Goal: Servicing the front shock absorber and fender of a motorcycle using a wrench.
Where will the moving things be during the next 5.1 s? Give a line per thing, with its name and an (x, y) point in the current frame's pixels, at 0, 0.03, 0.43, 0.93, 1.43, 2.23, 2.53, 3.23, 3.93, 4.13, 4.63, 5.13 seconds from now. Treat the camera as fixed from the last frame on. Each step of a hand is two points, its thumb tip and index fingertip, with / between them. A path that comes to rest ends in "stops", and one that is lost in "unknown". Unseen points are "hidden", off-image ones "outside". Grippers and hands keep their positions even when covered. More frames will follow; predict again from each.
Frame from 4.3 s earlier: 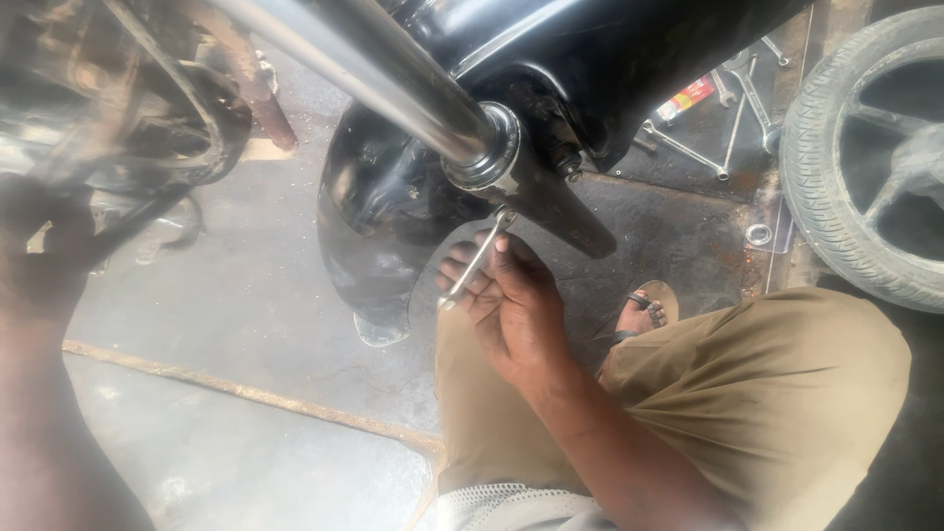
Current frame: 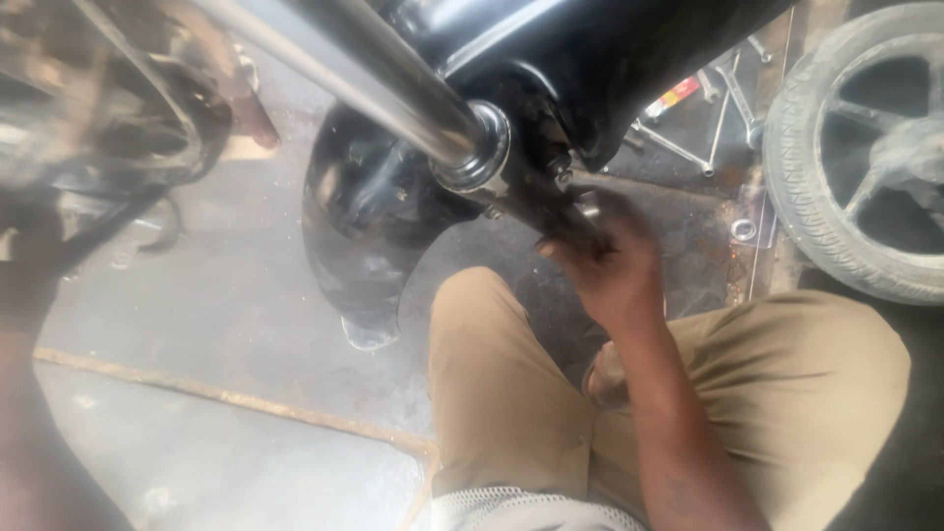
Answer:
small silver open-ended wrench: (593, 218) (583, 223) (587, 198) (591, 221) (583, 223) (635, 223) (666, 231) (642, 215) (621, 259) (609, 261) (620, 264) (666, 206)
left hand: (43, 231)/(48, 230) (43, 231)/(48, 230) (62, 194)/(47, 199) (433, 255)/(312, 203) (462, 51)/(453, 72) outside outside outside outside outside outside outside
right hand: (553, 228)/(579, 194) (543, 230)/(574, 189) (550, 234)/(571, 185) (553, 237)/(572, 189) (555, 247)/(571, 195) (631, 222)/(625, 184) (668, 233)/(660, 222) (641, 222)/(647, 202) (626, 237)/(604, 236) (624, 249)/(598, 250) (628, 239)/(599, 239) (656, 213)/(654, 188)

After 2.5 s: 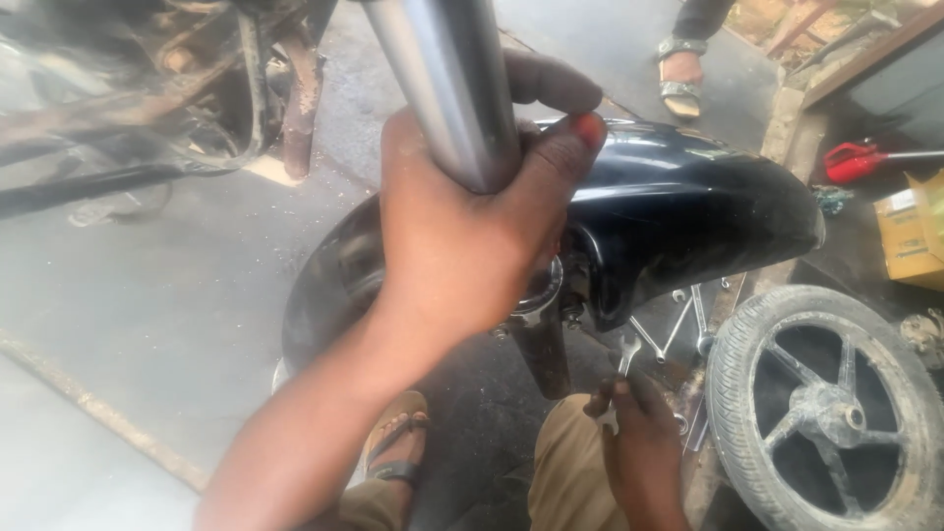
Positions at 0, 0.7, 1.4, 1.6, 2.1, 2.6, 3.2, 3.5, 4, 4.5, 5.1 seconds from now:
small silver open-ended wrench: (619, 383) (608, 368) (575, 401) (563, 398) (574, 408) (634, 372) (612, 370) (603, 364) (602, 371) (597, 366) (616, 448)
left hand: (585, 127)/(586, 97) (583, 137)/(567, 133) (590, 126)/(588, 104) (585, 120)/(577, 98) (584, 121)/(582, 93) (586, 120)/(573, 121) (581, 124)/(555, 116) (575, 136)/(535, 125) (573, 127)/(556, 136) (584, 113)/(548, 190) (583, 118)/(574, 162)
right hand: (621, 386)/(616, 372) (605, 374)/(616, 358) (587, 383)/(566, 371) (581, 393)/(557, 382) (590, 387)/(562, 375) (623, 374)/(628, 352) (610, 388)/(611, 359) (607, 389)/(601, 355) (604, 382)/(605, 349) (599, 386)/(596, 344) (612, 375)/(580, 361)

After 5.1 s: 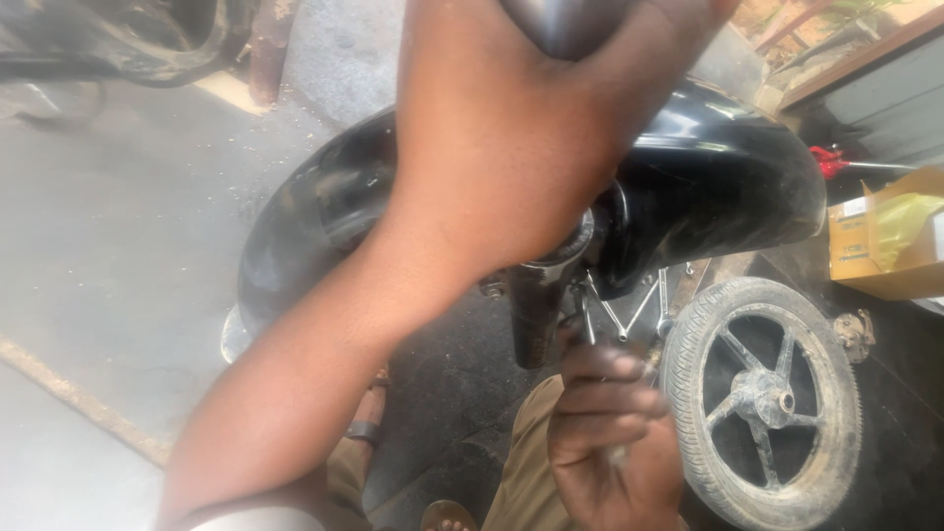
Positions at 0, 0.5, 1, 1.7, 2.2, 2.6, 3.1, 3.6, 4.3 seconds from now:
small silver open-ended wrench: (608, 413) (612, 379) (641, 342) (624, 343) (591, 367) (557, 364) (561, 357) (586, 351) (572, 340)
left hand: outside/(677, 59) (711, 0)/(699, 22) outside/(684, 40) outside/(651, 82) (676, 1)/(672, 44) (548, 49)/outside outside outside (546, 343)/outside
right hand: (616, 339)/(584, 321) (617, 396)/(594, 361) (641, 371)/(656, 351) (633, 362)/(642, 336) (613, 369)/(582, 336) (576, 368)/(549, 355) (572, 365)/(543, 353) (583, 365)/(583, 369) (585, 353)/(563, 329)

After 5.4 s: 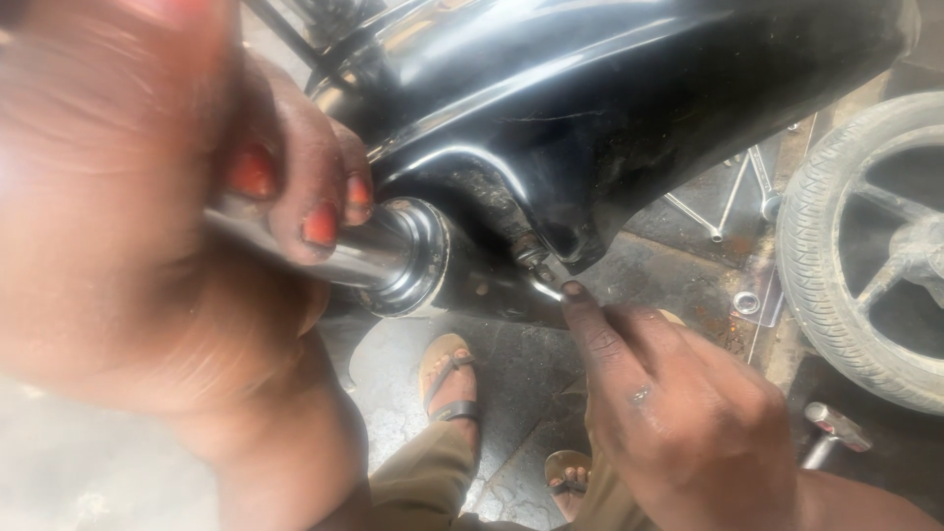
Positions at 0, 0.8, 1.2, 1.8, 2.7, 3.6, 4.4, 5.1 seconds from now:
small silver open-ended wrench: (563, 298) (571, 342) (576, 290) (569, 279) (578, 287) (537, 350) (571, 285) (536, 343)
left hand: (345, 194)/(312, 124) (232, 144)/(214, 75) unknown
right hand: (601, 344)/(585, 293) (577, 342)/(556, 335) (601, 306)/(594, 278) (615, 302)/(601, 272) (604, 312)/(608, 292) (546, 357)/(518, 338) (603, 315)/(605, 288) (561, 349)/(524, 349)

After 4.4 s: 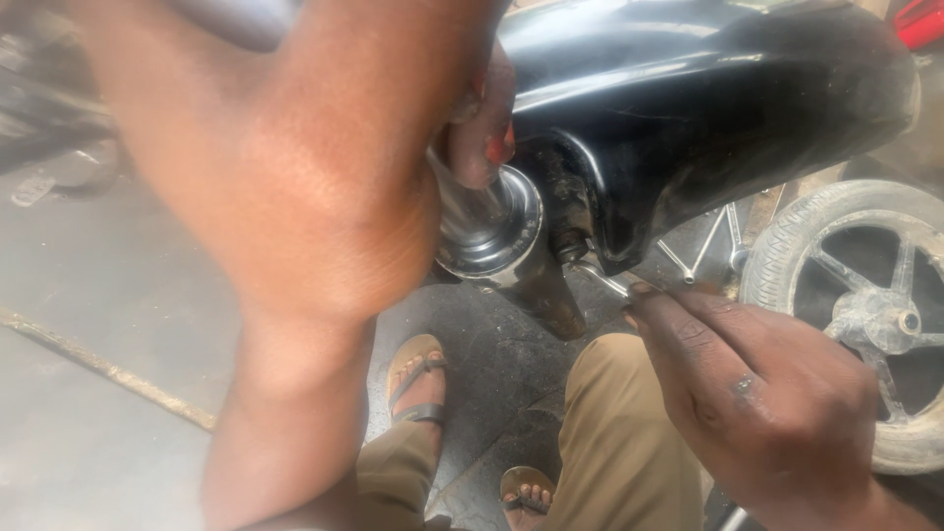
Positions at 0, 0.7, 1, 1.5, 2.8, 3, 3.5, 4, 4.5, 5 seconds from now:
small silver open-ended wrench: (621, 291) (566, 344) (602, 300) (593, 304) (608, 363) (617, 371) (611, 330) (583, 327) (580, 330) (576, 352)
right hand: (646, 323)/(656, 298) (589, 352)/(554, 347) (612, 311)/(603, 297) (600, 316)/(588, 299) (627, 378)/(620, 352) (631, 382)/(629, 340) (623, 362)/(630, 322) (602, 362)/(602, 319) (589, 356)/(592, 314) (598, 363)/(562, 357)

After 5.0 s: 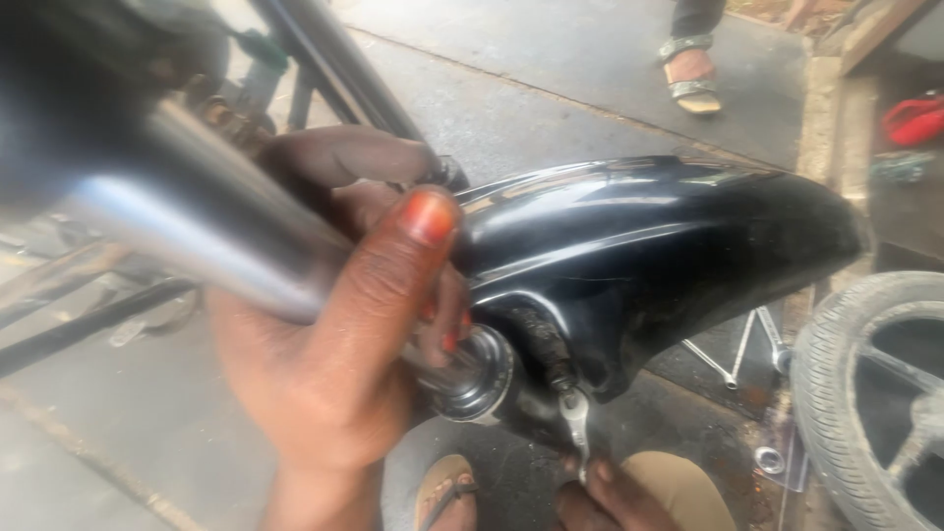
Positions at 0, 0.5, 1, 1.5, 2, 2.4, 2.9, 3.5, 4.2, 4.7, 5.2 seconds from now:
small silver open-ended wrench: (581, 450) (585, 490) (626, 402) (602, 407) (579, 440) (581, 421) (590, 420) (585, 406) (595, 404) (604, 388) (590, 421)
left hand: (429, 214)/(410, 173) (397, 224)/(378, 204) (390, 222)/(385, 208) (392, 203)/(388, 209) (384, 205)/(379, 210) (377, 211)/(374, 211) (381, 221)/(389, 221) (411, 316)/(401, 313) (411, 385)/(342, 328) (369, 284)/(384, 300) (369, 275)/(368, 305)
right hand: (604, 460)/(569, 456) (602, 508)/(576, 480) (644, 414)/(639, 398) (617, 416)/(611, 391) (599, 428)/(565, 450) (587, 440)/(579, 413) (600, 457)/(600, 398) (602, 442)/(603, 397) (599, 428)/(603, 393) (624, 414)/(625, 381) (606, 435)/(583, 454)

